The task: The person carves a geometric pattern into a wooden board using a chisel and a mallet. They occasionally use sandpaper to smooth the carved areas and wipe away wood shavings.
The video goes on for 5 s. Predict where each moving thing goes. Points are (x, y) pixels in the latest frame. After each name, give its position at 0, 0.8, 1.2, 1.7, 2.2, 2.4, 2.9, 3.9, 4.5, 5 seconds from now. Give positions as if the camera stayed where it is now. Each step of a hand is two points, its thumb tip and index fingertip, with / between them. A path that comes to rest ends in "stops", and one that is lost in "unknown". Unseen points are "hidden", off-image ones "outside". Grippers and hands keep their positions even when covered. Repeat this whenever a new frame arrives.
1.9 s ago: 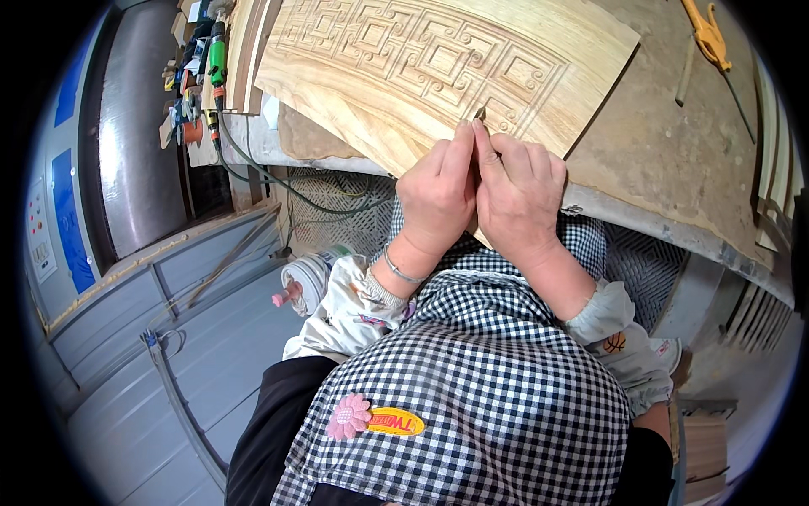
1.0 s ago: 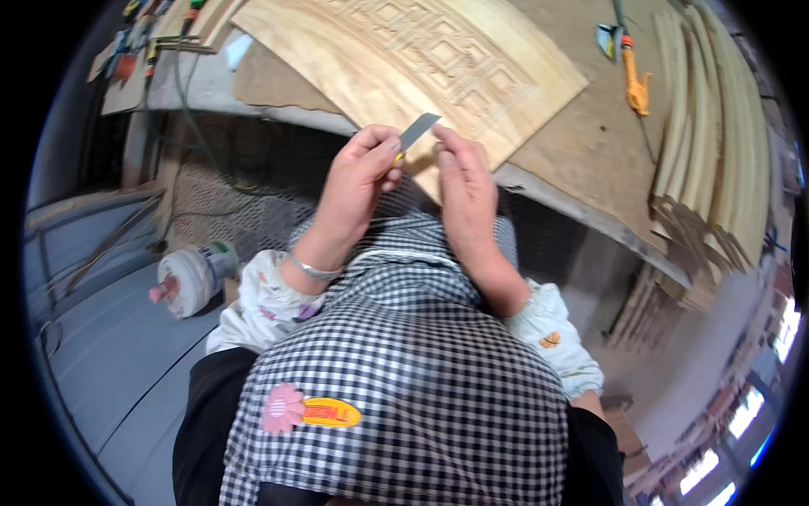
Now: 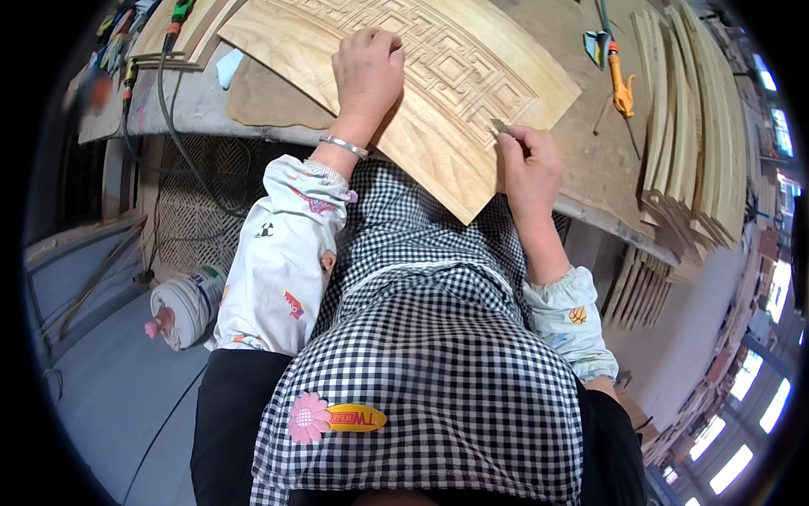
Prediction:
yellow-handled utility knife: (506, 132) (483, 122) (481, 125) (480, 120) (489, 116) (489, 117) (475, 127) (478, 125) (466, 69) (453, 72)
right hand: (505, 136)/(508, 132) (486, 128)/(486, 125) (488, 129)/(487, 127) (485, 127)/(486, 126) (497, 121)/(494, 121) (497, 121)/(494, 122) (482, 132)/(483, 132) (485, 130)/(487, 131) (474, 73)/(472, 74) (457, 75)/(458, 75)

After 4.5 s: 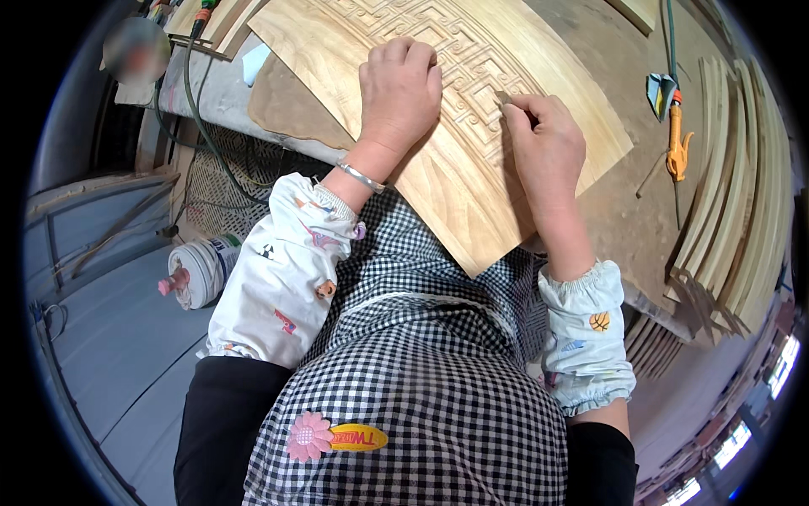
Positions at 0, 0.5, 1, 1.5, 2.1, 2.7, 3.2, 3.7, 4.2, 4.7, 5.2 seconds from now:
yellow-handled utility knife: (506, 101) (490, 103) (495, 100) (472, 93) (457, 99) (457, 101) (489, 107) (433, 178) (422, 95) (425, 96) (514, 179)
left hand: (436, 68)/(432, 59) (441, 72)/(436, 62) (441, 69)/(435, 60) (437, 65)/(434, 63) (441, 63)/(435, 58) (438, 65)/(435, 58) (433, 62)/(432, 56) (432, 156)/(448, 178) (410, 104)/(411, 91) (414, 106)/(417, 88) (498, 172)/(491, 134)
right hand: (513, 108)/(512, 107) (494, 107)/(494, 107) (501, 106)/(500, 107) (477, 95)/(480, 98) (462, 103)/(463, 104) (464, 104)/(465, 107) (485, 88)/(481, 91) (451, 163)/(441, 155) (411, 162)/(430, 117) (418, 161)/(430, 126) (513, 170)/(487, 156)

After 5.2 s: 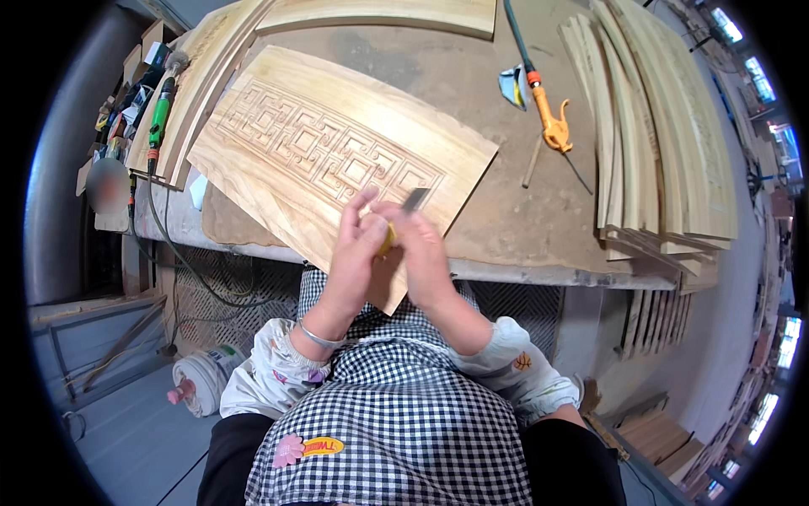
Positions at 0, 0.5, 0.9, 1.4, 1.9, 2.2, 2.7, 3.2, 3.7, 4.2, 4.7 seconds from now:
carved wooden board: (344, 158) (338, 147) (339, 158) (325, 155) (325, 172) (358, 157) (362, 168) (363, 170) (365, 165) (363, 174) (363, 174)
yellow-handled utility knife: (401, 219) (532, 168) (378, 249) (461, 135) (485, 134) (499, 134) stops
small wooden-handled chisel: (532, 161) (522, 156) (340, 220) (265, 228) (269, 225) (312, 184) (328, 166) (351, 169) (334, 144) (334, 161) (347, 160)
left hand: (380, 219)/(373, 192) (375, 260)/(377, 242) (352, 221)/(377, 218) (260, 242)/(271, 238) (254, 238)/(260, 223) (303, 198)/(308, 180) (309, 183)/(323, 167) (318, 172)/(325, 173) (319, 137)/(323, 135) (314, 174)/(321, 163) (320, 179)/(330, 170)
right hand: (395, 212)/(375, 210) (517, 173)/(549, 165) (357, 252)/(394, 208) (460, 144)/(451, 133) (463, 145)/(458, 141) (500, 135)/(506, 118) (496, 139)/(512, 121) (494, 141)/(509, 122) (500, 139)/(524, 120) (337, 214)/(338, 173) (335, 216)/(338, 169)

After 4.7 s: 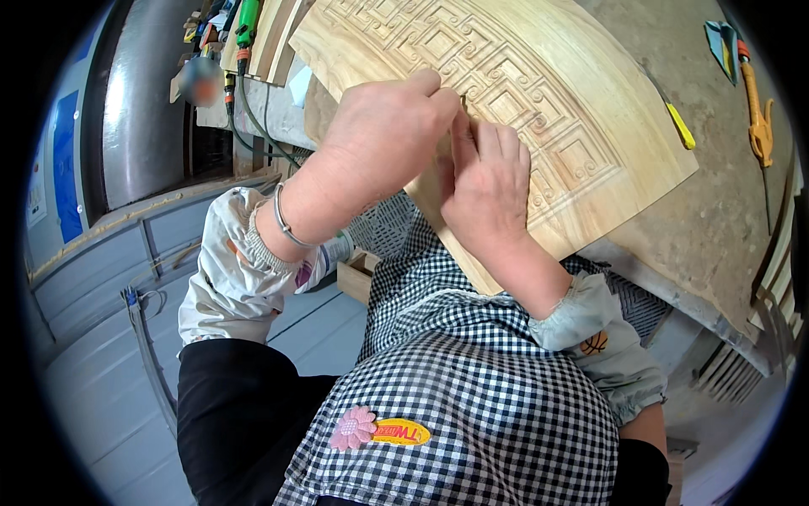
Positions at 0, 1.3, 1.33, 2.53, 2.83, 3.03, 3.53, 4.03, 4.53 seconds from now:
small wooden-handled chisel: (461, 101) (467, 96) (464, 94) (451, 114) (450, 115) (457, 109) (466, 104) (466, 107) (445, 117)
left hand: (431, 114)/(444, 103) (444, 98)/(447, 93) (443, 92)/(445, 89) (434, 142)/(436, 117) (435, 141)/(439, 116) (440, 136)/(444, 111) (453, 132)/(456, 109) (440, 135)/(451, 112) (434, 130)/(445, 109)
right hand: (449, 157)/(456, 102) (454, 163)/(462, 95) (452, 164)/(461, 96) (452, 163)/(455, 122) (450, 166)/(454, 120) (453, 164)/(456, 116) stops

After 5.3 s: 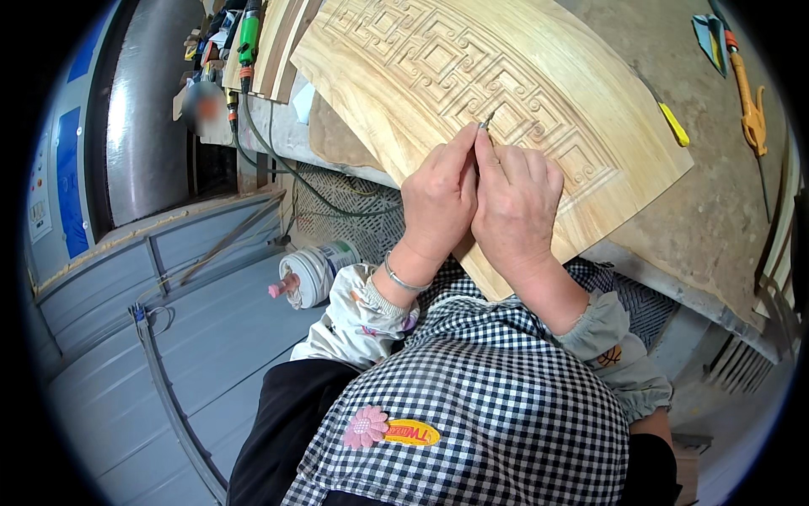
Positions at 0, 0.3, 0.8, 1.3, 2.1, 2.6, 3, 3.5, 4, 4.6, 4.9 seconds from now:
small wooden-handled chisel: (485, 123) (494, 115) (486, 91) (490, 92) (502, 93) (502, 83) (505, 81) (472, 79) (494, 86) stops
left hand: (473, 155)/(476, 125) (477, 134)/(481, 109) (476, 113)/(476, 92) (482, 113)/(482, 93) (486, 99)/(486, 89) (477, 96)/(494, 84) (473, 75)/(486, 74) (458, 75)/(460, 69) (477, 102)/(483, 86) (487, 113)/(488, 89) (488, 113)/(487, 90)
right hand: (484, 175)/(485, 134) (487, 176)/(492, 124) (490, 179)/(492, 125) (488, 185)/(490, 129) (495, 184)/(494, 149) (501, 142)/(499, 105) (498, 142)/(499, 93) (489, 141)/(491, 97) (494, 134)/(499, 94) (494, 143)/(500, 96) (494, 143)/(499, 101)

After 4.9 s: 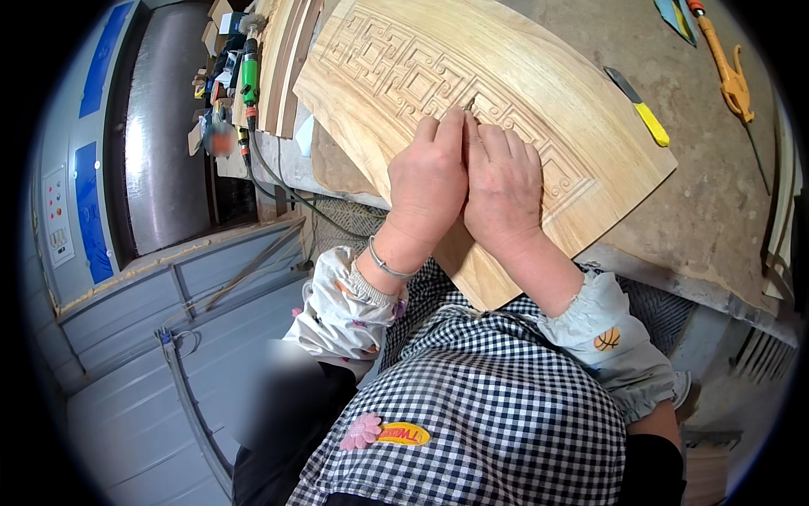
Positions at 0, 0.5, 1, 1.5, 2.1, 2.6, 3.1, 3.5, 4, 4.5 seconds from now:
small wooden-handled chisel: (469, 108) (474, 104) (467, 104) (471, 103) (470, 96) (464, 109) (453, 109) (459, 113) (478, 115) (537, 102)
left hand: (464, 135)/(460, 113) (457, 118)/(457, 117) (454, 107)/(458, 105) (458, 123)/(460, 118) (457, 72)/(452, 76) (441, 126)/(453, 110) (439, 120)/(441, 108) (448, 134)/(450, 116) (465, 134)/(465, 106) (405, 72)/(372, 53)
right hand: (472, 163)/(472, 122) (464, 167)/(470, 122) (479, 159)/(475, 111) (472, 161)/(471, 132) (464, 162)/(471, 113) (471, 158)/(465, 127) (469, 162)/(462, 123) (468, 160)/(462, 122) (477, 147)/(481, 123) (544, 112)/(541, 89)

